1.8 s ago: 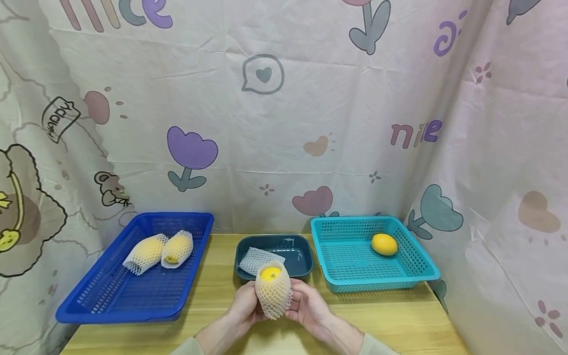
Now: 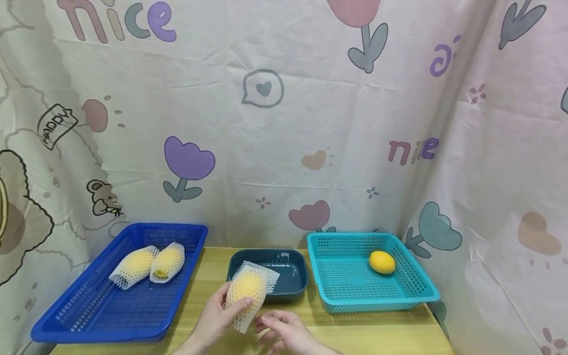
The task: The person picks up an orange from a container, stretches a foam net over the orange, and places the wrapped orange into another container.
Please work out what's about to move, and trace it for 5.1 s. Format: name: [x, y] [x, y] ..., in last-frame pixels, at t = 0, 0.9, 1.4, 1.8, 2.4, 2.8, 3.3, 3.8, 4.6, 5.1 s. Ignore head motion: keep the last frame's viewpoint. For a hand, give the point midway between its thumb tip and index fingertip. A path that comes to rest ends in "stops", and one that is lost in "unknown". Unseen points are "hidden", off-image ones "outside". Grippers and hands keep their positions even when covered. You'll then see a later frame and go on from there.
orange in white foam net: [247, 294] [187, 278] [160, 278] [146, 284] [158, 293] [160, 297] [161, 297] [160, 302] [156, 299] [156, 299]
left hand: [241, 295] [180, 274] [152, 276] [133, 285] [146, 298] [146, 305] [145, 304] [147, 295] [171, 287] [191, 284]
right hand: [253, 324] [217, 325] [195, 324] [172, 335] [156, 343] [154, 338] [155, 341] [157, 339] [185, 317] [214, 299]

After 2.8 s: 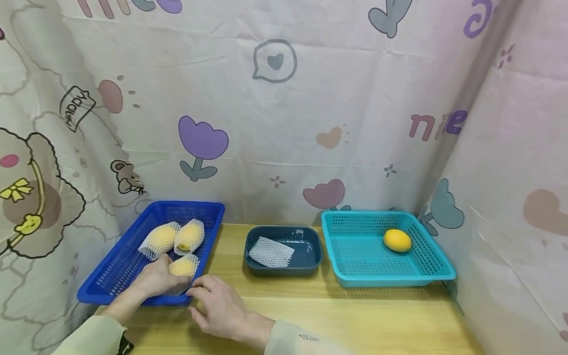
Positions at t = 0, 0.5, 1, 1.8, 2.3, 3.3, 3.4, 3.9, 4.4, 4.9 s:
left hand: [172, 275] [171, 274] [171, 266] [193, 260] [211, 258] [249, 258] [253, 259] [268, 269] [292, 273] [320, 280]
right hand: [180, 304] [181, 306] [182, 305] [206, 287] [232, 272] [284, 249] [291, 247] [319, 240] [341, 244] [367, 239]

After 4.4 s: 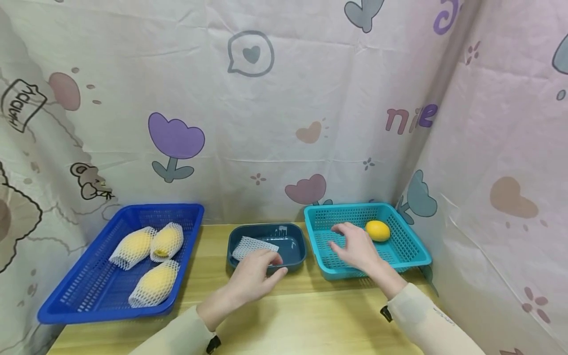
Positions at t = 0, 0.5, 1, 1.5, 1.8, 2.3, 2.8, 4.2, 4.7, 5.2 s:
orange: [377, 231] [375, 230] [373, 230] [374, 229] [373, 228] [373, 229] [370, 233] [361, 230] [355, 228] [337, 231]
left hand: [278, 272] [306, 276] [324, 274] [325, 274] [326, 275] [326, 275] [327, 274] [326, 275] [319, 271] [307, 262]
right hand: [325, 239] [350, 232] [364, 230] [368, 225] [368, 228] [367, 231] [365, 236] [353, 234] [345, 232] [326, 236]

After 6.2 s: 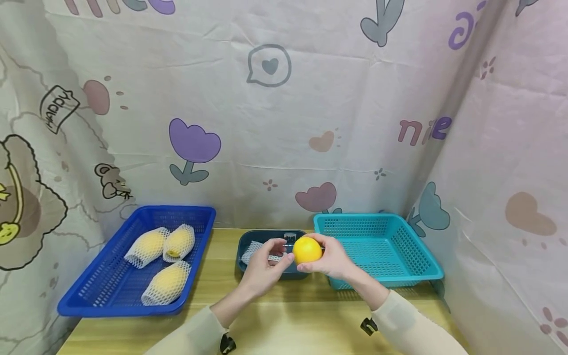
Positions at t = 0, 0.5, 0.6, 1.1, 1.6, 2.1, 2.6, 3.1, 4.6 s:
orange: [307, 251] [302, 268] [302, 273] [303, 292] [304, 296] [303, 300] [273, 310] stops
white foam net: [253, 252] [253, 252] [253, 252] [253, 252] [253, 252] [253, 252] [253, 252] [253, 252] [274, 259]
left hand: [285, 251] [281, 272] [281, 276] [275, 296] [273, 301] [273, 298] [265, 289] [259, 264] [262, 262]
right hand: [293, 256] [278, 277] [276, 283] [270, 305] [269, 311] [271, 303] [276, 287] [270, 288] [259, 297]

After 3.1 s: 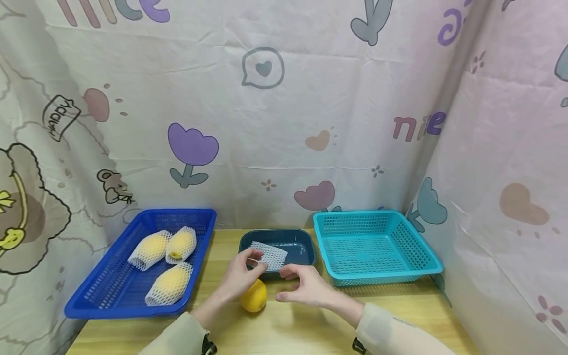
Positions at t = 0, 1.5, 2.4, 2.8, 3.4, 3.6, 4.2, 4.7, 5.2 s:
white foam net: [270, 256] [273, 257] [274, 258] [274, 258] [274, 248] [276, 244] [275, 233] [273, 236] [269, 246]
left hand: [260, 263] [263, 261] [260, 265] [260, 264] [262, 249] [263, 245] [263, 237] [261, 240] [260, 256]
right hand: [271, 287] [261, 295] [258, 300] [255, 301] [257, 299] [261, 293] [267, 278] [268, 271] [273, 258]

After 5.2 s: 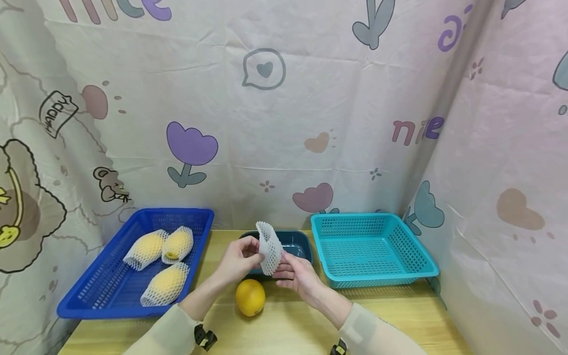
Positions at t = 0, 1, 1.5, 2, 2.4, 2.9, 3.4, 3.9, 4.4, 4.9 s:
white foam net: [269, 248] [265, 253] [270, 267] [256, 279] [252, 291] [247, 303] [249, 290] stops
left hand: [257, 257] [259, 255] [251, 255] [247, 277] [240, 285] [233, 306] [229, 290] [233, 293] [233, 290] [237, 289]
right hand: [270, 259] [269, 258] [265, 272] [262, 275] [261, 283] [257, 290] stops

